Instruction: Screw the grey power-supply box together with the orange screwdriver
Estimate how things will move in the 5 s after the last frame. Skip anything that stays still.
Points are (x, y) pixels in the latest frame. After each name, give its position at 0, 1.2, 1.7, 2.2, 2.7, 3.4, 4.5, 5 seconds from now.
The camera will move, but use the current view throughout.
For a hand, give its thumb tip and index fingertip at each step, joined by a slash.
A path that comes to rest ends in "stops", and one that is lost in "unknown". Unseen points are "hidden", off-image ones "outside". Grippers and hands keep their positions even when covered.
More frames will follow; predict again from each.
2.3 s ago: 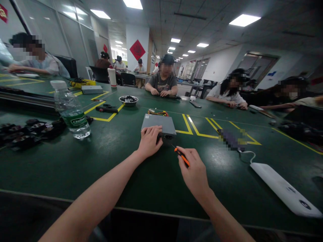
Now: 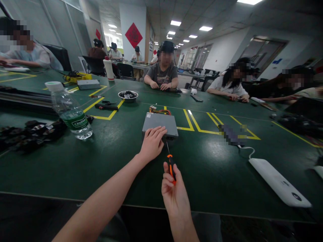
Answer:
right hand: (174, 164)/(170, 165) (166, 165)/(160, 162) (170, 167)/(165, 162) (171, 167)/(167, 163) (170, 167)/(167, 164) (168, 166)/(164, 163) (167, 165)/(163, 162) (169, 164)/(168, 161)

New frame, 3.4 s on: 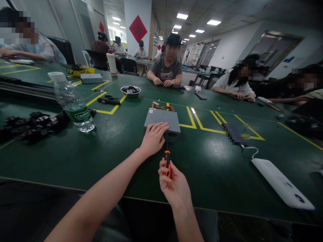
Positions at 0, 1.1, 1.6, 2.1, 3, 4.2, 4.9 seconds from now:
orange and black screwdriver: (168, 158) (168, 158) (170, 157) (171, 158) (177, 152) (174, 154) (169, 149)
right hand: (169, 162)/(166, 158) (168, 161)/(164, 158) (171, 159)/(169, 157) (170, 165)/(177, 156) (179, 164)/(180, 155) (174, 167)/(176, 154) (167, 166)/(159, 155)

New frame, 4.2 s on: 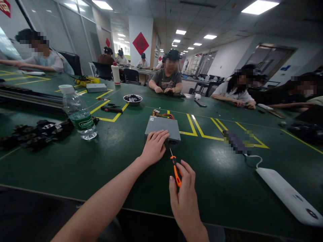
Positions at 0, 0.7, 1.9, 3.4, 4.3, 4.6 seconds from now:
orange and black screwdriver: (175, 163) (169, 157) (175, 164) (169, 167) stops
right hand: (174, 177)/(176, 163) (168, 175)/(159, 164) (173, 177)/(172, 167) (166, 174)/(170, 163) (173, 173)/(172, 164) (166, 174)/(171, 164)

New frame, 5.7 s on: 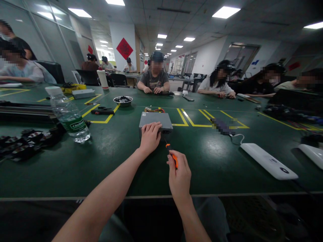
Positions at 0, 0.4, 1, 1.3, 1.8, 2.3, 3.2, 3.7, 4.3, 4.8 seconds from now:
left hand: (159, 132)/(163, 126) (160, 132)/(163, 126) (159, 132)/(163, 126) (159, 132)/(163, 126) (159, 132)/(163, 127) (159, 132)/(163, 126) (157, 130)/(158, 132) (166, 138)/(167, 144) (168, 137)/(163, 144) (168, 138)/(165, 145)
right hand: (171, 157)/(169, 152) (171, 158)/(170, 151) (173, 157)/(172, 152) (167, 158)/(168, 151) (171, 157)/(173, 152) (169, 157)/(170, 151) (165, 158)/(167, 151) (165, 158)/(168, 152) (159, 158)/(165, 152) (167, 154)/(162, 155)

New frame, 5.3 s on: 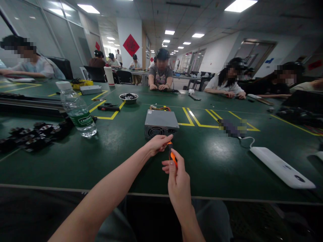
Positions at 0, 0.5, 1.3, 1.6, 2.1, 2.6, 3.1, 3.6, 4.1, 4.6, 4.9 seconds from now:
left hand: (174, 134)/(167, 142) (164, 130)/(169, 124) stops
right hand: (172, 162)/(171, 150) (173, 162)/(168, 153) (178, 157)/(171, 152) (174, 156)/(173, 153) (165, 153)/(163, 152) (179, 158)/(170, 152) (168, 168)/(164, 161) (164, 169)/(163, 161) (165, 169)/(161, 160) (166, 171)/(161, 161) (163, 173)/(163, 163)

